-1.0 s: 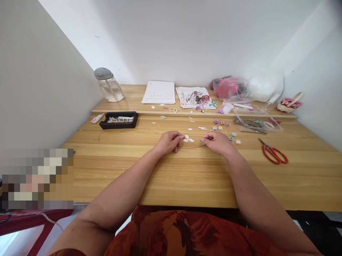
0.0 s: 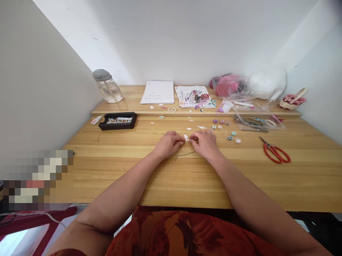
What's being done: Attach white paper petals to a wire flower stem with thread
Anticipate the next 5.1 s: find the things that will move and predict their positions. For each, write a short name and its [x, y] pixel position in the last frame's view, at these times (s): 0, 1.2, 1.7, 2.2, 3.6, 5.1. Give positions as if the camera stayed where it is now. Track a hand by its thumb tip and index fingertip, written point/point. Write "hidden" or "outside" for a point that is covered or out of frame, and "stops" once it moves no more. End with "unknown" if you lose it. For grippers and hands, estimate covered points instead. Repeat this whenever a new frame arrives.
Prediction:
left hand: [182, 141]/[185, 141] [181, 143]/[184, 141] [176, 134]/[179, 134] [175, 133]/[178, 133] [184, 136]/[183, 136] [185, 137]/[181, 139]
right hand: [190, 140]/[190, 140] [189, 141]/[188, 141] [178, 151]/[180, 152] [158, 207]/[159, 201] [186, 131]/[186, 135] [182, 136]/[186, 138]

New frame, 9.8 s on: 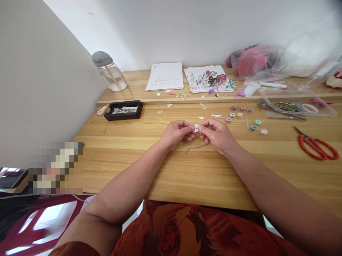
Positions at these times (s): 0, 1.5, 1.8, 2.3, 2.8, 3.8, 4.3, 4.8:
left hand: [198, 127]/[193, 129] [190, 120]/[195, 128] [191, 121]/[195, 127] [194, 118]/[194, 126] [195, 120]/[195, 124] [195, 119]/[196, 127] [197, 122]/[195, 128] [200, 126]/[197, 130]

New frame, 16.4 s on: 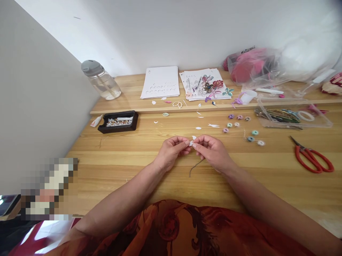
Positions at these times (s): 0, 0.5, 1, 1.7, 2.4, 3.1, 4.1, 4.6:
left hand: [191, 142]/[188, 144] [192, 143]/[189, 145] [187, 137]/[188, 140] [185, 135]/[189, 141] [190, 141]/[189, 144] [190, 143]/[187, 145] stops

